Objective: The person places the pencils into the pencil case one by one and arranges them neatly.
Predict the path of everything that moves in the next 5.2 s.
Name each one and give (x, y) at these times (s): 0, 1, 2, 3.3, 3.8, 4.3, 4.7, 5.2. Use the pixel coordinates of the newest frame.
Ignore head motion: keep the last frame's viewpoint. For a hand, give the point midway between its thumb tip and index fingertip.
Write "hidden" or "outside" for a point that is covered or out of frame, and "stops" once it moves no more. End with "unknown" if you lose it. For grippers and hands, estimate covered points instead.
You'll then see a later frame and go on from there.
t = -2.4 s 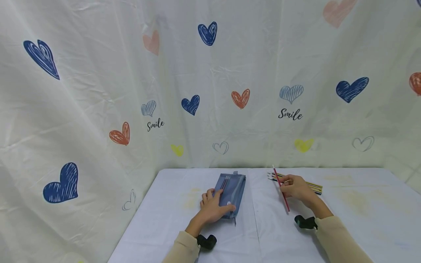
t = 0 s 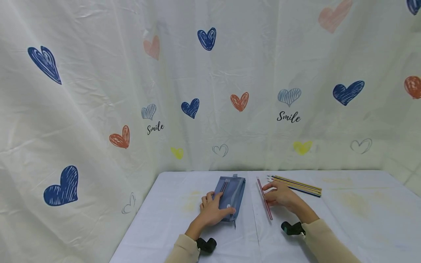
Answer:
red pencil: (264, 199) (252, 203) (241, 201) hidden hidden hidden hidden hidden
right hand: (269, 196) (257, 201) (247, 197) (247, 196) (265, 191) (283, 188) (296, 187) (301, 189)

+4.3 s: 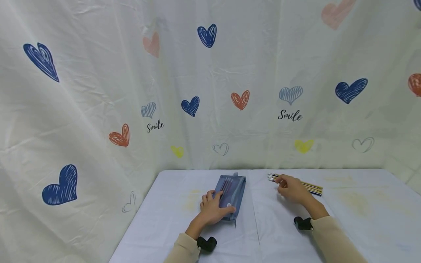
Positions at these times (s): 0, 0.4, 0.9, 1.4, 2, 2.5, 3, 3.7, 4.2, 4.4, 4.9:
black pencil: (295, 188) (295, 188) (295, 188) (295, 189) (293, 192) (293, 193) (290, 192) (286, 189) (282, 189) (280, 189) (275, 189)
right hand: (284, 187) (297, 186) (302, 188) (303, 190) (303, 192) (302, 194) (298, 193) (292, 191) (288, 190) (286, 190) (281, 191)

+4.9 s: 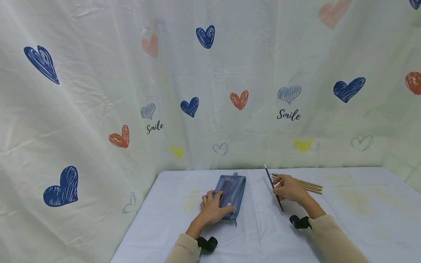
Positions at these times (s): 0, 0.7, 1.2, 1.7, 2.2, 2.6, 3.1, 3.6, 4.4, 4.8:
black pencil: (274, 188) (265, 193) (260, 198) (253, 201) (247, 203) (243, 201) hidden hidden hidden hidden
right hand: (280, 190) (271, 194) (265, 198) (259, 201) (252, 202) (249, 199) (244, 197) (242, 196) (264, 189) (278, 182)

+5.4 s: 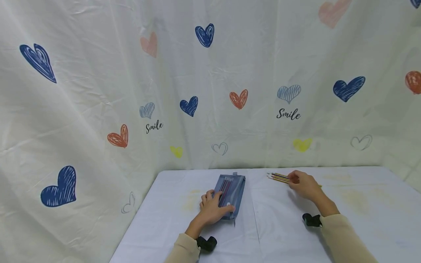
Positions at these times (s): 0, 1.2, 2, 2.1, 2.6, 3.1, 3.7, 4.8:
yellow pencil: (293, 186) (293, 191) (293, 192) (293, 192) (291, 192) (288, 189) (284, 189) (276, 189)
right hand: (295, 182) (301, 191) (301, 193) (301, 193) (297, 192) (293, 190) (290, 190) (282, 189)

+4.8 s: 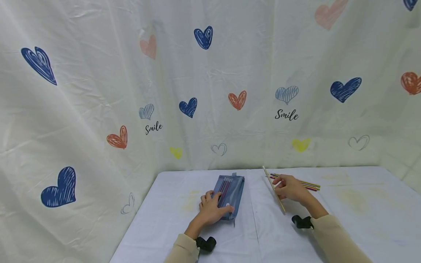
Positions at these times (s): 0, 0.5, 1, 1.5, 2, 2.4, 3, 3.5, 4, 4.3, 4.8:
yellow pencil: (274, 189) (269, 191) (264, 195) (258, 198) (252, 202) (248, 202) (241, 200) (240, 200) (237, 201) hidden hidden
right hand: (281, 190) (274, 191) (269, 195) (264, 198) (258, 201) (253, 200) (246, 197) (245, 197) (242, 196) (241, 196) (246, 195)

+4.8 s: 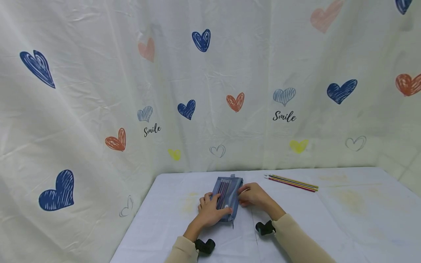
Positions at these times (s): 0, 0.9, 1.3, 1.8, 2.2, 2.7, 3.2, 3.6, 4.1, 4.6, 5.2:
red pencil: (291, 185) (291, 185) (291, 185) (291, 185) (291, 185) (290, 185) (291, 188) (290, 190) (289, 190) (286, 187) (282, 186)
right hand: (245, 197) (271, 186) (283, 183) (293, 181) (297, 183) (300, 186) (302, 190) (300, 192) (297, 191) (294, 190) (290, 189)

